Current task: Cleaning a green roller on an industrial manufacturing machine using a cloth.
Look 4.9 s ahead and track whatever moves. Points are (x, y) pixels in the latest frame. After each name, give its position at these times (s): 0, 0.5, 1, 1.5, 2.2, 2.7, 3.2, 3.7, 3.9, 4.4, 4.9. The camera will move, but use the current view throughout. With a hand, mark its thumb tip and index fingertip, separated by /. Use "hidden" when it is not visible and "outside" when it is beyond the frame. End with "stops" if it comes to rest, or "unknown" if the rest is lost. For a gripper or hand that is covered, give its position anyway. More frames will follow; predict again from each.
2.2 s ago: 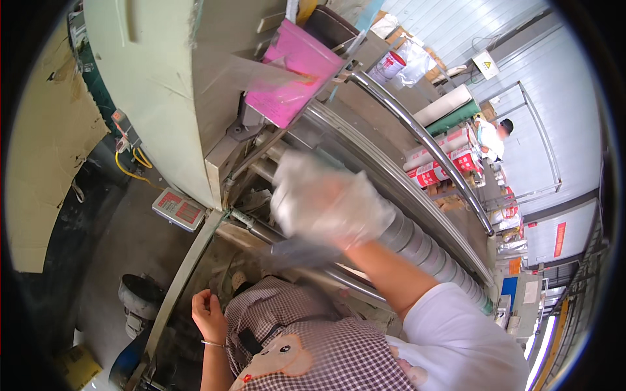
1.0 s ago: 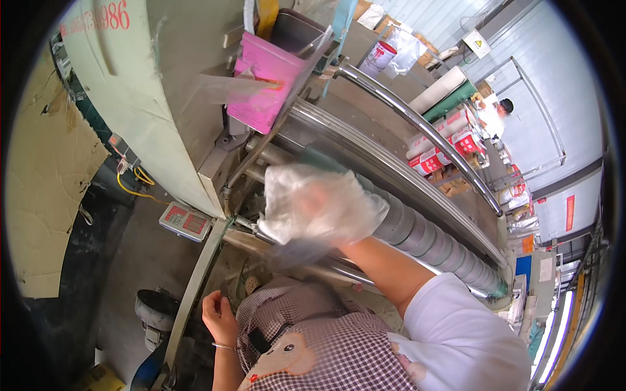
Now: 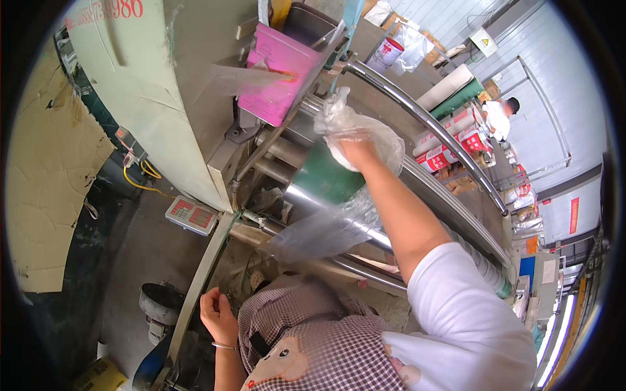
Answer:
white cloth bunched with clear plastic: (350, 129) (353, 133) (354, 131) (352, 128) (322, 189) (327, 183) (310, 209) (411, 194) (386, 193) (380, 182) (374, 182)
long green and grey roller: (352, 186) (352, 186) (352, 186) (352, 186) (352, 186) (352, 186) (352, 186) (352, 186) (423, 222) stops
small metal scraper blade: (216, 304) (219, 286) (218, 293) (217, 298) hidden hidden hidden hidden hidden hidden hidden
left hand: (221, 297)/(219, 292) (225, 281)/(223, 277) (224, 287)/(222, 281) (223, 292)/(220, 287) (222, 296)/(219, 292) (224, 293)/(222, 289) (226, 295)/(224, 290) (268, 217)/(273, 212) (314, 153)/(321, 153) stops
right hand: (326, 143)/(336, 141) (329, 146)/(334, 150) (329, 146)/(331, 153) (333, 147)/(334, 140) (322, 165)/(315, 143) (328, 163)/(342, 163) (288, 196)/(301, 183) (396, 187)/(401, 177) (380, 179)/(399, 158) (365, 171)/(373, 156) (352, 165)/(360, 161)

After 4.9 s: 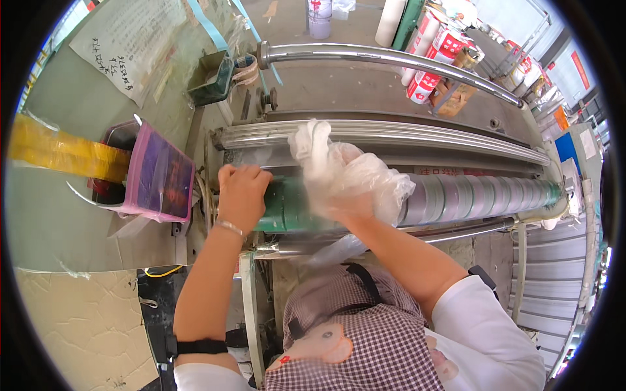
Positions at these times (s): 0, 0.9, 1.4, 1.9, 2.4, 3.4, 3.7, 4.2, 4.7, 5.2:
white cloth bunched with clear plastic: (344, 174) (335, 179) (335, 166) (331, 159) (330, 176) (335, 166) (329, 174) (329, 168) (327, 153) (330, 152)
long green and grey roller: (421, 199) (414, 202) (413, 199) (412, 196) (410, 198) (408, 199) (406, 199) (404, 200) stops
left hand: (260, 191)/(269, 188) (261, 202)/(274, 194) (262, 190)/(273, 184) (260, 194)/(270, 189) (259, 206)/(271, 197) (264, 205)/(276, 197) (256, 191)/(270, 185) (259, 205)/(273, 197) (257, 208)/(269, 200) (263, 212)/(275, 203)
right hand: (311, 172)/(319, 160) (315, 178)/(315, 158) (299, 185)/(315, 167) (299, 175)/(315, 164) (299, 167)/(310, 140) (302, 179)/(313, 165) (301, 181)/(312, 168) (296, 186)/(305, 170) (302, 167)/(296, 160) (302, 163)/(304, 157)

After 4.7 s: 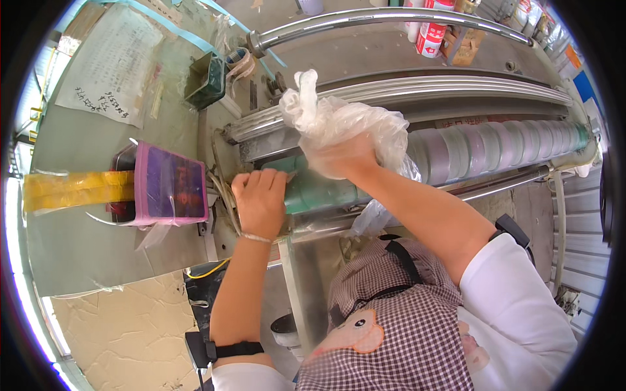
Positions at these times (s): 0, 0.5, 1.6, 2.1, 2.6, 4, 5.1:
white cloth bunched with clear plastic: (339, 123) (341, 121) (335, 122) (336, 121) (338, 112) (296, 124) (306, 206)
long green and grey roller: (423, 156) (426, 155) (425, 151) (426, 149) (319, 236) stops
small metal scraper blade: (291, 176) hidden (281, 199) hidden hidden hidden hidden
left hand: (275, 193)/(284, 182) (282, 195)/(291, 184) (270, 192)/(281, 182) (281, 202)/(291, 193) (293, 229)/(302, 218) (300, 311)/(299, 311) (297, 311)/(295, 311)
right hand: (316, 142)/(310, 136) (313, 138)/(316, 132) (312, 144)/(318, 139) (317, 141)/(315, 138) (321, 130)/(322, 135) (283, 140)/(300, 138) (291, 215)/(289, 192)

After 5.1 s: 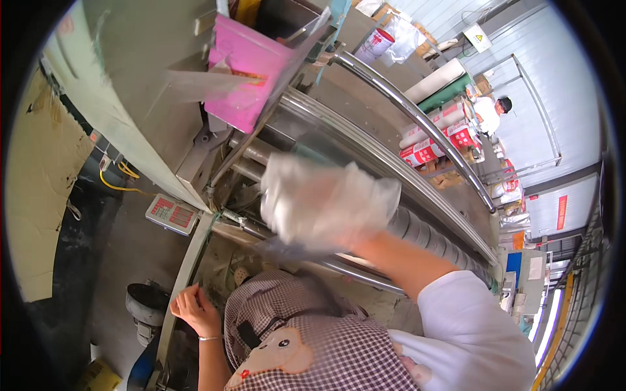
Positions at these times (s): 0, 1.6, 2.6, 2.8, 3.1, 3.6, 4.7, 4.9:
white cloth bunched with clear plastic: (318, 200) (334, 177) (381, 269) (361, 259) (272, 215) (337, 205) (364, 143) (303, 215)
left hand: (200, 291)/(199, 290) (201, 290)/(200, 289) (208, 290)/(208, 289) (211, 292)/(211, 291) (196, 310)/(194, 309) (205, 291)/(204, 289) (209, 283)/(208, 282) (209, 286)/(208, 285)
right hand: (299, 197)/(310, 178) (338, 176)/(349, 155) (363, 269)/(371, 256) (346, 259)/(355, 244) (266, 220)/(276, 205) (325, 209)/(334, 183) (339, 160)/(346, 155) (283, 222)/(294, 219)

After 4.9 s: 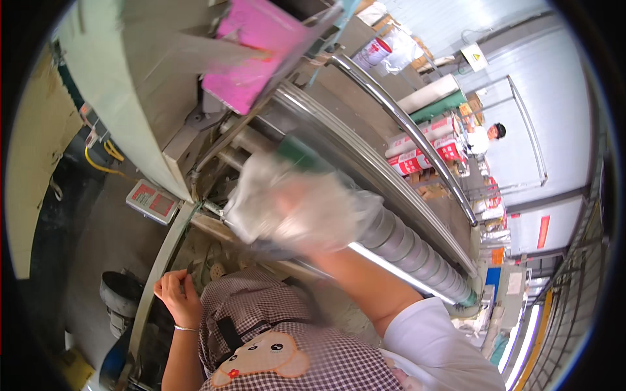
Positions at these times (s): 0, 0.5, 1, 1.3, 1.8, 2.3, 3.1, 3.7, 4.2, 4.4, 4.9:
white cloth bunched with clear plastic: (291, 203) (396, 197) (370, 171) (354, 197) (369, 154) (350, 175) (374, 172) (356, 217) (355, 174) (341, 224) (362, 166)
small metal scraper blade: (187, 263) (180, 265) (192, 254) (190, 257) (187, 261) (178, 256) (183, 246) (185, 238) (170, 266) (179, 255) (169, 267)
left hand: (186, 276)/(185, 275) (179, 275)/(177, 273) (194, 260)/(193, 258) (195, 277)/(193, 275) (185, 270)/(183, 270) (177, 266)/(175, 265) (179, 258)/(177, 254) (183, 247)/(182, 244) (170, 274)/(168, 271) (175, 265)/(173, 263) (167, 277)/(164, 274)
right hand: (272, 206)/(281, 209) (369, 198)/(382, 175) (355, 185)/(360, 183) (331, 199)/(339, 200) (345, 158)/(349, 156) (324, 174)/(329, 171) (347, 173)/(350, 174) (357, 209)/(355, 207) (334, 162)/(338, 176) (324, 201)/(334, 201) (334, 166)/(339, 164)

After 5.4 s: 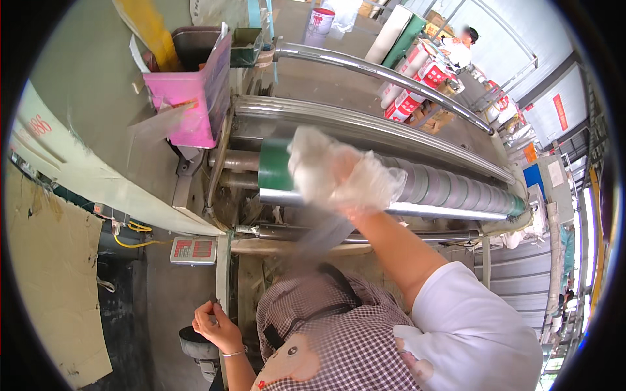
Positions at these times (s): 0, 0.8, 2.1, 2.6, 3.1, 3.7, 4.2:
white cloth bunched with clear plastic: (335, 174) (337, 185) (413, 172) (405, 169) (408, 163) (406, 167) (411, 164)
long green and grey roller: (411, 184) (411, 184) (404, 172) (404, 168) (391, 171) (400, 167) (397, 167)
small metal scraper blade: (215, 304) (234, 278) (327, 166) (315, 164) (317, 164) (320, 164) (315, 159)
left hand: (216, 307)/(213, 305) (234, 288)/(232, 287) (312, 169)/(323, 165) (303, 168)/(311, 162) (305, 198)/(316, 197) (310, 160)/(315, 160) (311, 155)/(315, 155)
right hand: (321, 178)/(325, 161) (327, 184)/(329, 173) (401, 164)/(402, 155) (406, 153)/(393, 141) (408, 149)/(393, 137) (400, 147)/(384, 137) (408, 150)/(392, 138)

